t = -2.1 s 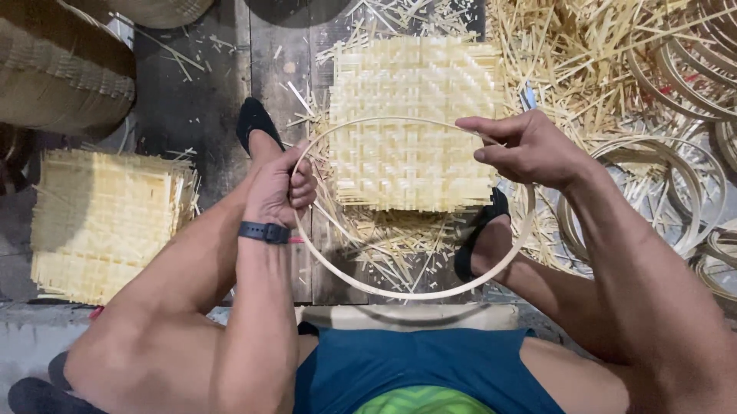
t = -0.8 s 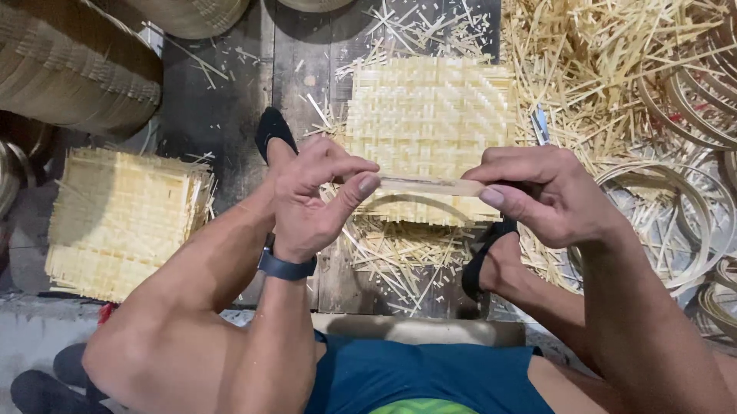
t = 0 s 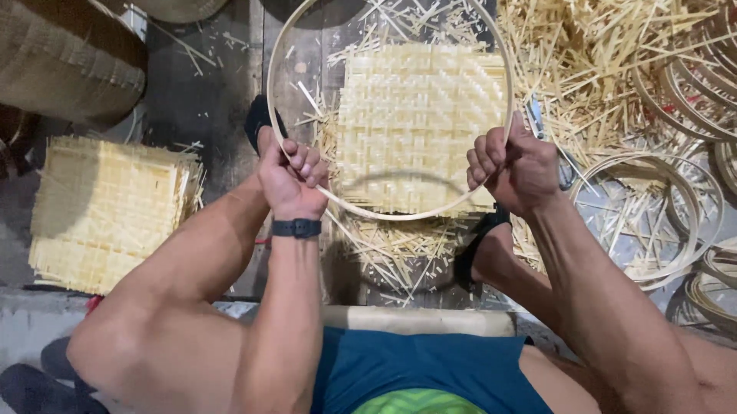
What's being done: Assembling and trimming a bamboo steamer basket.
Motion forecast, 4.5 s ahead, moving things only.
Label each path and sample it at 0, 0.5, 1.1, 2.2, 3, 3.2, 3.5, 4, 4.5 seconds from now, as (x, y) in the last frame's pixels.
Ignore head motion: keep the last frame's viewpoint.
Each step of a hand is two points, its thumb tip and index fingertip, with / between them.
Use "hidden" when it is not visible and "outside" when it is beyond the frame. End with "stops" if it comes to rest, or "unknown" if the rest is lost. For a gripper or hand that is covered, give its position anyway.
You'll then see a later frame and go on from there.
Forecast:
bamboo hoop: (390, 98) (408, 113) (430, 180) (423, 130) (425, 120) (420, 136) (417, 140) (416, 151) (418, 154)
left hand: (274, 134)/(288, 151) (282, 131)/(295, 154) (326, 121)/(314, 155) (303, 134)/(311, 160) (326, 149)/(320, 130) (338, 142)/(336, 142) (346, 149)/(338, 140) (349, 158)/(344, 157) (351, 160)/(344, 157)
right hand: (523, 112)/(503, 159) (524, 122)/(530, 156) (539, 102)/(557, 143) (537, 109)/(529, 90) (532, 119)/(526, 113) (498, 130)/(498, 118) (488, 143)/(494, 125) (489, 145)/(495, 141) (491, 154)/(496, 152)

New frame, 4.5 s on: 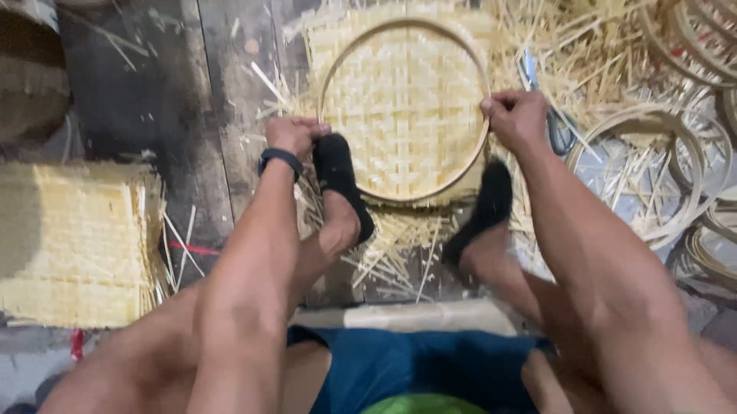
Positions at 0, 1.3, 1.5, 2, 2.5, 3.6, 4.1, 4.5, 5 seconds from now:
bamboo hoop: (403, 110) (417, 115) (407, 113) (365, 126) (385, 109) (414, 129) stops
woven bamboo mat: (401, 106) (418, 103) (408, 106) (365, 126) (385, 109) (415, 125) stops
blue-handled scissors: (544, 109) (544, 109) (544, 109) (544, 109) (544, 109) (544, 102) (549, 147) (512, 106) (513, 108)
left hand: (327, 128)/(319, 124) (400, 3)/(387, 34) (396, 10)/(384, 34) (274, 73)/(273, 66) (292, 93)/(287, 101) (372, 108)/(327, 96) (459, 131)/(437, 78) (455, 141)/(438, 79) (442, 160)/(454, 94)
right hand: (486, 104)/(492, 102) (439, 9)/(451, 35) (464, 21)/(468, 42) (507, 29)/(509, 43) (502, 112)/(502, 114) (533, 131)/(559, 114) (521, 153)/(536, 152) (502, 131)/(529, 122) (516, 126)/(533, 117)

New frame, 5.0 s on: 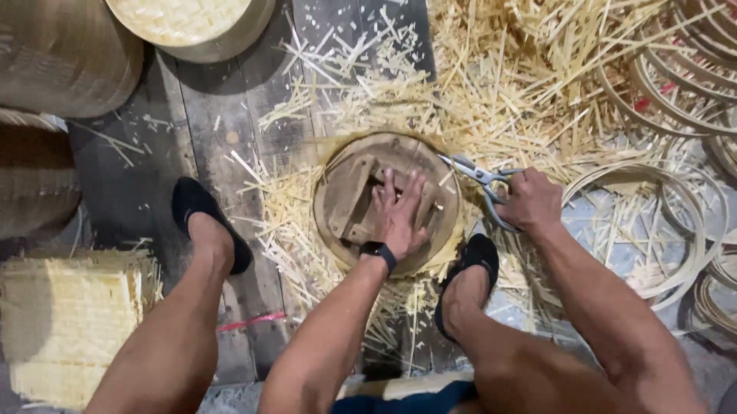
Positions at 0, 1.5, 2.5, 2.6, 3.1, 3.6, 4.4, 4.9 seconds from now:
blue-handled scissors: (484, 179) (473, 171) (475, 172) (474, 171) (462, 166) (470, 171) (465, 166) (469, 176)
left hand: (421, 232)/(422, 174) (401, 236)/(406, 195) (431, 231)/(397, 175) (432, 231)/(401, 176) (419, 261)/(421, 194) (377, 267)/(414, 219) (422, 254)/(416, 203) (391, 272)/(413, 219)
right hand: (491, 193)/(508, 183) (482, 190)/(503, 179) (480, 191)/(505, 180) (474, 190)/(501, 176) (471, 186)/(498, 172) (483, 189)/(498, 181) (475, 183)/(496, 169) (480, 189)/(498, 175)

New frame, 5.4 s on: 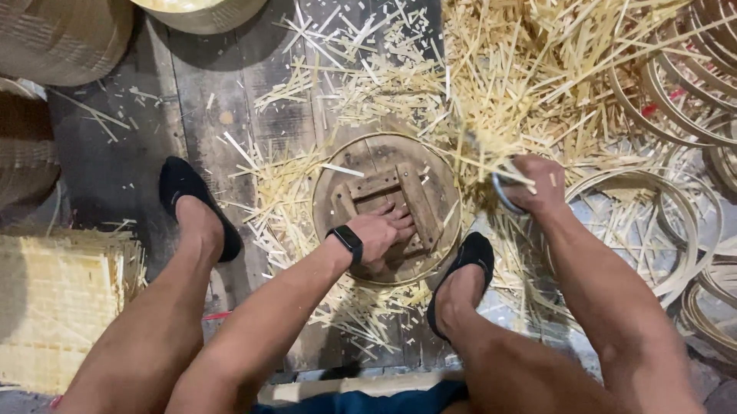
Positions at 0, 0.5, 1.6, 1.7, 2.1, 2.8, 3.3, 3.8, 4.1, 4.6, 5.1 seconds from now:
bamboo hoop: (387, 209) (405, 212) (398, 191) (393, 193) (395, 194) (356, 152) (349, 175) (393, 186) (400, 140) outside outside
woven bamboo mat: hidden hidden hidden hidden hidden (359, 152) (349, 178) (393, 189) (400, 144) outside outside
round wooden mold: (387, 209) (409, 210) (398, 192) (393, 194) (394, 195) (467, 226) (368, 181) stops
blue-handled scissors: (497, 178) (515, 148) stops
left hand: (376, 269)/(416, 226) (435, 138)/(427, 136) (330, 193)/(326, 200) (345, 248)/(342, 240) (354, 246)/(349, 245) (310, 176)/(288, 149) (252, 124)/(269, 142) (445, 253)/(434, 211) (368, 234)/(383, 216) outside (211, 4)/outside
right hand: (497, 187)/(508, 177) (463, 204)/(466, 205) (473, 208)/(470, 207) (461, 220)/(460, 221) (459, 226)/(466, 227) (544, 204)/(511, 181) (484, 218)/(438, 223) (465, 240)/(461, 259) (475, 248)/(462, 247) (478, 255)/(470, 251) (475, 250)/(468, 250)

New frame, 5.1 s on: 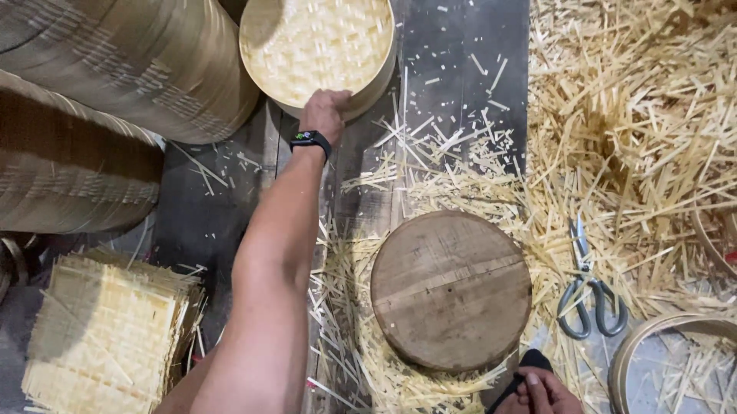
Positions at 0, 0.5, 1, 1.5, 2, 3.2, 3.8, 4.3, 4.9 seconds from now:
bamboo hoop: (317, 38) (332, 58) stops
woven bamboo mat: (317, 40) (332, 60) stops
woven bamboo mat: (106, 336) (106, 336) (133, 323) (123, 312) (279, 265) (500, 339) (458, 311) (461, 307) (461, 313)
left hand: (333, 112)/(347, 93) (220, 304)/(196, 264) (205, 341)/(191, 345) (174, 317)/(167, 312) (278, 323)/(273, 323) (473, 376)/(478, 368) (377, 277)/(359, 275) (381, 277)/(354, 257) (353, 267)/(316, 252)
right hand: (530, 376)/(522, 373) (527, 340)/(513, 355) (504, 332)/(494, 342) (512, 335)/(503, 346) (537, 337)/(519, 334) (451, 346)/(455, 308) (466, 346)/(474, 306) outside (637, 402)/(634, 400)

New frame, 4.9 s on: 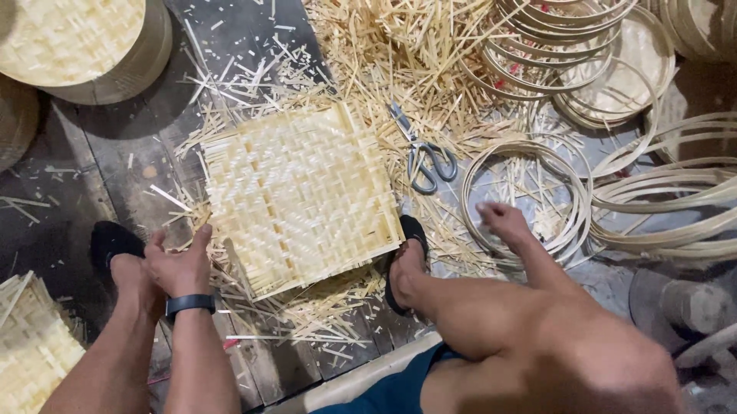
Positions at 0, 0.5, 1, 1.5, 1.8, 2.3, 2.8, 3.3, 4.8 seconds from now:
bamboo hoop: (532, 205) (561, 154) (419, 214) (400, 263) (387, 220) (395, 254) (292, 140) (314, 225) (295, 194)
left hand: (207, 229)/(160, 235) (163, 234)/(117, 235) (297, 159)/(314, 186) (273, 191)/(279, 232) (239, 198)/(280, 215) (273, 185)/(276, 222) (172, 197)/(193, 211) (180, 162)/(177, 201) (227, 220)/(216, 207)
right hand: (475, 214)/(477, 216) (504, 160)/(508, 160) (432, 123)/(432, 102) (360, 165)/(423, 168) (411, 105)/(433, 120) (365, 153)/(412, 155) (430, 94)/(409, 123) (389, 109)/(425, 143) (361, 167)/(354, 149)

